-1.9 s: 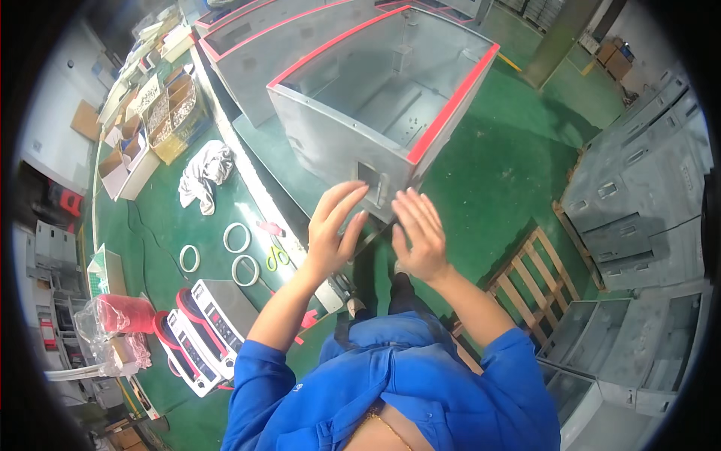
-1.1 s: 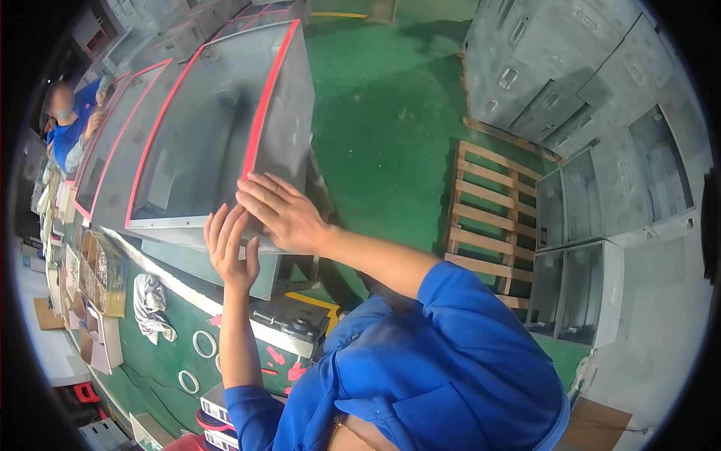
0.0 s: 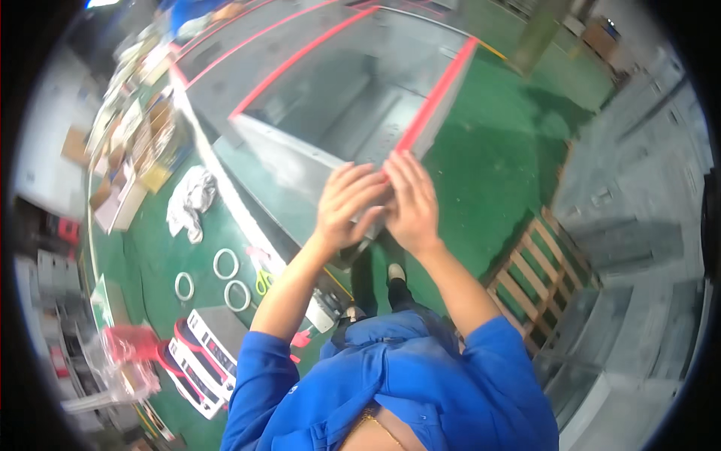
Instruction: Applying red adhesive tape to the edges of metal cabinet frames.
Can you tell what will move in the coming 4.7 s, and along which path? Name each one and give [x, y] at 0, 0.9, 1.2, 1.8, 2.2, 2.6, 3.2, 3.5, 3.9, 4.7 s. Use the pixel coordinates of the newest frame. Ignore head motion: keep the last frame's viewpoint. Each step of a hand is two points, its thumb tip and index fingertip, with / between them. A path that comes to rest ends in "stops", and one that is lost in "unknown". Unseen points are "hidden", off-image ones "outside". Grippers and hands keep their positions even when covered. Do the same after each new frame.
grey metal cabinet with red-taped edges: [355, 110] [361, 122] [347, 134] [360, 140] [352, 133] stops
strip of red adhesive tape: hidden hidden hidden hidden [261, 385] [263, 388] [294, 343] [343, 273] [337, 183] [328, 168]
left hand: [371, 204]/[372, 183] [343, 187]/[319, 161] [362, 213]/[333, 188] [339, 298]/[330, 278] [296, 361]/[293, 360] [272, 387]/[271, 387] [311, 352]/[306, 347] [302, 289]/[301, 278] [246, 189]/[245, 186] [217, 140]/[218, 142]
right hand: [393, 193]/[391, 164] [433, 147]/[419, 121] [445, 156]/[427, 130] [430, 214]/[420, 186] [351, 308]/[332, 298] [323, 351]/[306, 350] [314, 346]/[312, 340] [416, 259]/[413, 254] [445, 191]/[444, 184] [422, 190]/[425, 191]

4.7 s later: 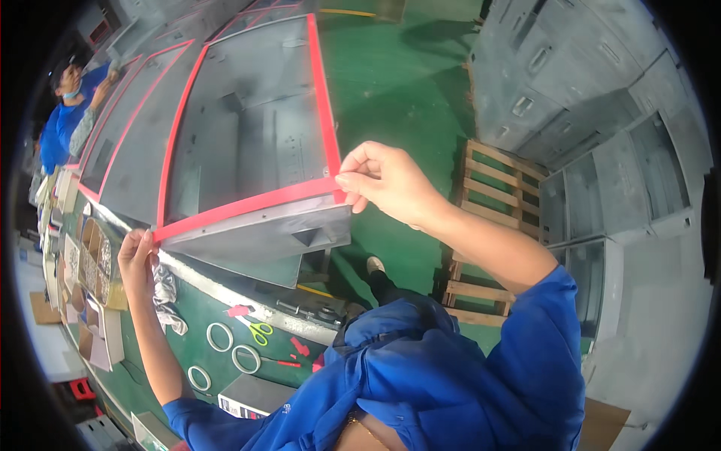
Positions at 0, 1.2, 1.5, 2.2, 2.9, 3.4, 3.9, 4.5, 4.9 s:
strip of red adhesive tape: [248, 205] [242, 219] [243, 219] [243, 220] [234, 223] [230, 219] stops
left hand: [145, 234]/[147, 235] [157, 234]/[154, 238] [157, 236]/[155, 238] [158, 239]/[155, 241] [159, 240]/[162, 237] [165, 230]/[165, 233] stops
right hand: [339, 177]/[343, 177] [346, 191]/[352, 188] [347, 191]/[352, 190] [348, 191]/[354, 190] [359, 186]/[357, 172] [364, 182]/[365, 168] [365, 182]/[365, 168] [364, 186]/[364, 169] [360, 187]/[360, 169]

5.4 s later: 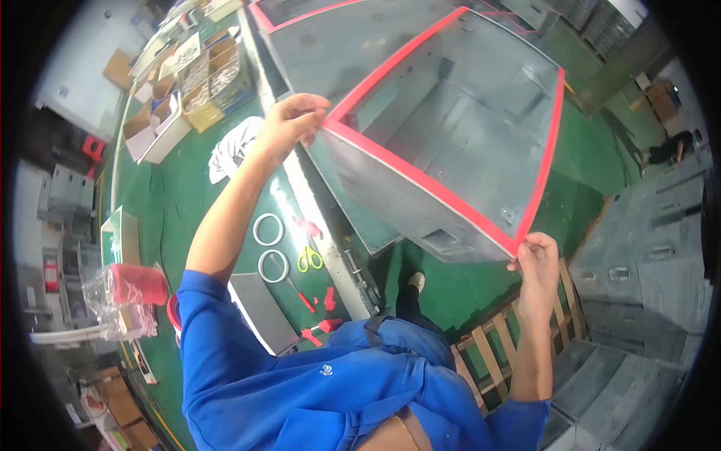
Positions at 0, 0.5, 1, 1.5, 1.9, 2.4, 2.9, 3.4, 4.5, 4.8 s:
strip of red adhesive tape: [426, 183] [416, 181] [412, 178] [414, 179] [415, 181] [417, 181] [425, 177] [425, 177] [408, 193] [405, 193]
left hand: [322, 116]/[326, 105] [326, 112]/[331, 106] [321, 110]/[327, 104] [321, 111]/[327, 105] [320, 111]/[326, 105] [321, 111]/[327, 106] [327, 110]/[333, 105] [323, 109]/[333, 106] [307, 137]/[295, 127] [378, 214]/[365, 199]
right hand: [523, 247]/[530, 235] [502, 266]/[509, 240] [501, 265]/[510, 241] [499, 260]/[512, 242] [498, 260]/[511, 242] [500, 261]/[512, 242] [508, 261]/[518, 243] [510, 266]/[531, 247] [513, 242]/[513, 231] [514, 242]/[511, 231]

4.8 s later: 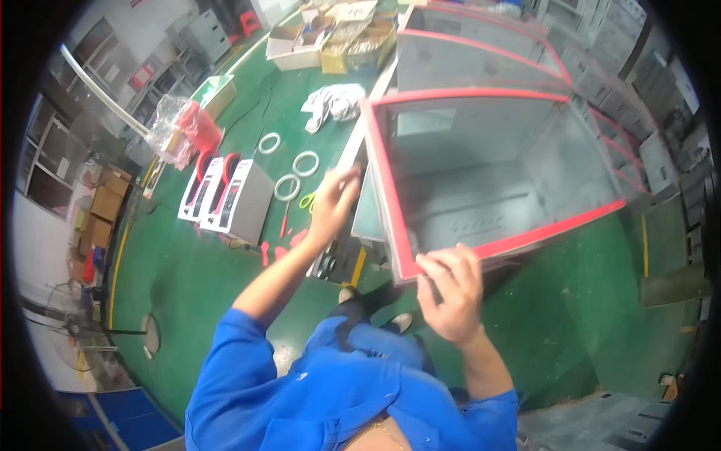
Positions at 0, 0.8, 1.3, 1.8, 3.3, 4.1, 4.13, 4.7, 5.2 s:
strip of red adhesive tape: [386, 186] [404, 184] [408, 186] [404, 184] [403, 191] [400, 189] [400, 189] [415, 200] [399, 188]
left hand: [355, 182]/[355, 167] [377, 101]/[382, 97] [381, 105]/[394, 103] [378, 104]/[389, 100] [377, 98]/[392, 97] unknown
right hand: [425, 277]/[424, 260] [421, 270]/[427, 256] [423, 277]/[425, 267] [434, 276]/[438, 274] [423, 280]/[424, 278] [421, 278]/[424, 279] [421, 278]/[424, 279] [436, 291]/[445, 283] [410, 297]/[421, 272]

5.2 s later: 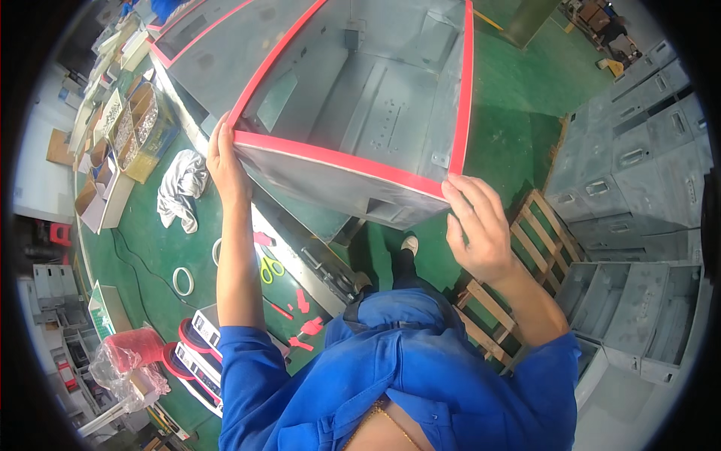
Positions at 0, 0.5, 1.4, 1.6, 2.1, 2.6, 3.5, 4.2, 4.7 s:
grey metal cabinet with red-taped edges: [360, 104] [360, 104] [360, 104] [360, 104] [360, 104] [360, 104] [365, 89] [314, 106] [296, 91]
strip of red adhesive tape: [342, 159] [338, 159] [329, 153] [335, 156] [336, 160] [322, 154] [215, 165] stops
left hand: [222, 126]/[231, 113] [221, 129]/[230, 115] [223, 133]/[234, 115] [220, 132]/[228, 118] [225, 125]/[228, 109] [433, 227]/[443, 187] [205, 135]/[200, 125] [349, 322]/[341, 320] [312, 277]/[303, 264]
right hand: [463, 211]/[455, 185] [431, 223]/[438, 183] [262, 160]/[250, 123] [258, 165]/[251, 130] [438, 221]/[440, 189] [465, 216]/[486, 189] [450, 209]/[429, 179] [287, 201]/[262, 185] [290, 157]/[276, 156]

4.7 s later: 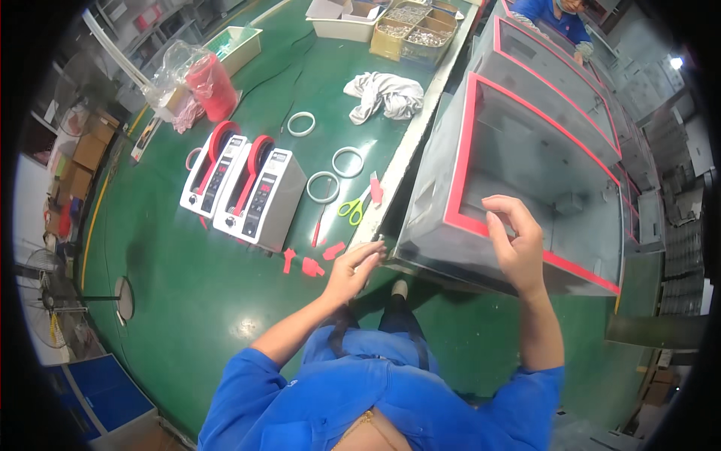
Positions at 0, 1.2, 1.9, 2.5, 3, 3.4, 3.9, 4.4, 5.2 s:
strip of red adhesive tape: [464, 147] [460, 143] [464, 140] [464, 145] [462, 142] [464, 143] [472, 139] [466, 130] [463, 138]
left hand: [374, 258]/[380, 245] [442, 213]/[438, 192] [455, 215]/[453, 179] [450, 216]/[449, 181] [448, 215]/[445, 182] stops
right hand: [492, 217]/[489, 204] [464, 92]/[465, 92] [469, 94]/[475, 89] [463, 92]/[473, 93] [467, 81]/[474, 83] [470, 75]/[477, 76] [485, 63]/[485, 62] [479, 53]/[480, 58] [469, 75]/[471, 77]

